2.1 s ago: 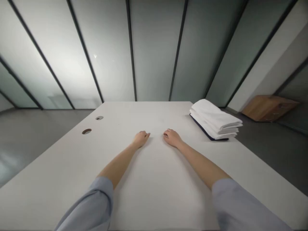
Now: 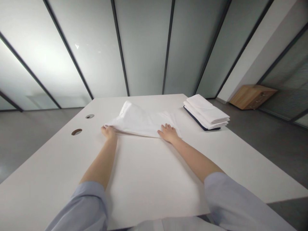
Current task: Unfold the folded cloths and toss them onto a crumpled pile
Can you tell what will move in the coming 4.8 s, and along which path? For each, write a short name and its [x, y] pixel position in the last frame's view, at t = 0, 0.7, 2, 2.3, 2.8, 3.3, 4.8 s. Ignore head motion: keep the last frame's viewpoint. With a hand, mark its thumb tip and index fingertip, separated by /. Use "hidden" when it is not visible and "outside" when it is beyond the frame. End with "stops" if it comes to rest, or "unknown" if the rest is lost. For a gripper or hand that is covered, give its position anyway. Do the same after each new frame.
white cloth: [142, 121] [148, 133] [150, 132] [146, 138] [90, 127] [81, 139] [81, 139]
white cloth: [207, 110] [207, 110] [207, 110] [207, 110] [207, 110] [204, 109] [152, 127]
right hand: [158, 131]/[161, 128] [170, 123]/[168, 124] [157, 115]/[156, 119] [141, 124]/[137, 130] [176, 119]/[175, 123] [210, 109]/[209, 109] [160, 123]/[156, 121]

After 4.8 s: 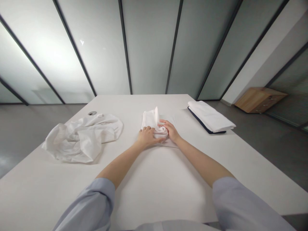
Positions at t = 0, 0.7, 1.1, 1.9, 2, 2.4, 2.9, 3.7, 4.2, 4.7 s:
white cloth: [155, 126] [156, 126] [163, 133] [162, 135] [162, 136] [155, 128] [157, 140] [107, 109] [79, 137] [79, 134]
white cloth: [213, 116] [213, 116] [213, 116] [213, 116] [213, 116] [213, 116] [213, 116] [213, 116] [213, 116] [206, 115]
left hand: [162, 139]/[155, 132] [123, 121]/[120, 118] [149, 133]/[145, 127] [149, 133]/[151, 131] [147, 133]/[149, 130] [124, 120]/[125, 120] [157, 143]/[155, 123] [104, 105]/[99, 102] [91, 121]/[81, 113] [150, 134]/[150, 133]
right hand: [164, 123]/[159, 121] [171, 129]/[174, 128] [177, 124]/[178, 121] [162, 122]/[159, 120] [161, 126]/[158, 124] [174, 117]/[176, 119] unknown

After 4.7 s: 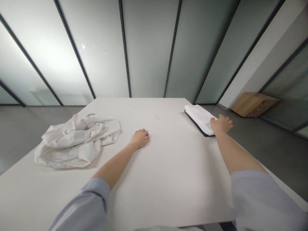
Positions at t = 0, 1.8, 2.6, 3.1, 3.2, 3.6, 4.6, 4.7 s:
white cloth: [202, 118] [154, 136] [155, 148] [159, 132] [159, 132] [155, 139] [76, 123] [79, 132]
right hand: [212, 118]/[214, 117] [167, 131]/[166, 128] [152, 129]/[149, 132] [175, 125]/[175, 125] [176, 123]/[176, 123] unknown

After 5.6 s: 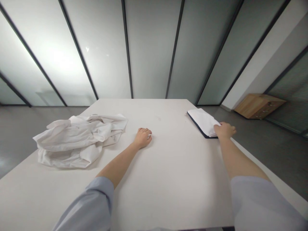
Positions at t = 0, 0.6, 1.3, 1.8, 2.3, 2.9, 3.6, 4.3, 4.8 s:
white cloth: [205, 122] [155, 130] [153, 128] [157, 134] [159, 136] [158, 129] [156, 136] [90, 128] [78, 128]
left hand: [150, 136]/[152, 135] [156, 145]/[156, 139] [132, 122]/[135, 120] [146, 135]/[146, 131] [149, 137]/[151, 127] [125, 122]/[132, 127] [148, 138]/[150, 129] [89, 129]/[81, 121] [133, 120]/[133, 115]
right hand: [215, 125]/[216, 125] [165, 127]/[164, 129] [164, 131]/[164, 132] [174, 129]/[174, 128] [156, 136]/[155, 138] [178, 125]/[179, 126] [171, 124]/[166, 131] [178, 124]/[175, 128] [188, 123]/[186, 123]

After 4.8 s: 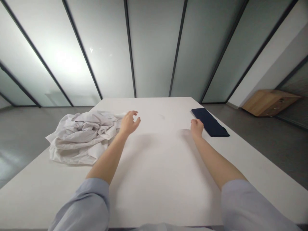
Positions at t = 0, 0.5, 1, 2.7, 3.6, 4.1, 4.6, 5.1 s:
navy cloth: [210, 123] [193, 118] [153, 121] [158, 129] [161, 139] [166, 128] [164, 129] [160, 131]
left hand: [138, 119]/[137, 114] [155, 134]/[156, 131] [157, 133]/[156, 130] [125, 119]/[125, 117] [152, 137]/[158, 128] [136, 124]/[138, 122] [157, 137]/[151, 121] [148, 132]/[149, 127]
right hand: [193, 121]/[191, 121] [189, 127]/[191, 125] [170, 126]/[168, 130] [169, 132]/[171, 127] [158, 136]/[154, 137] [178, 124]/[180, 122] [165, 119]/[163, 122] [178, 120]/[174, 126]

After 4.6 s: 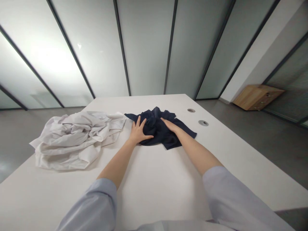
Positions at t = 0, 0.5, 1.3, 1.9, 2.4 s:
navy cloth: [159, 128] [154, 130] [78, 121] [68, 133] [70, 133]
left hand: [152, 136]/[146, 120] [143, 131]/[144, 126] [88, 126]/[69, 114] [94, 120]/[80, 114] [139, 122]/[139, 118]
right hand: [160, 117]/[158, 120] [173, 118]/[169, 123] [174, 123]/[174, 126] [174, 123]/[174, 126] [174, 121]/[172, 124]

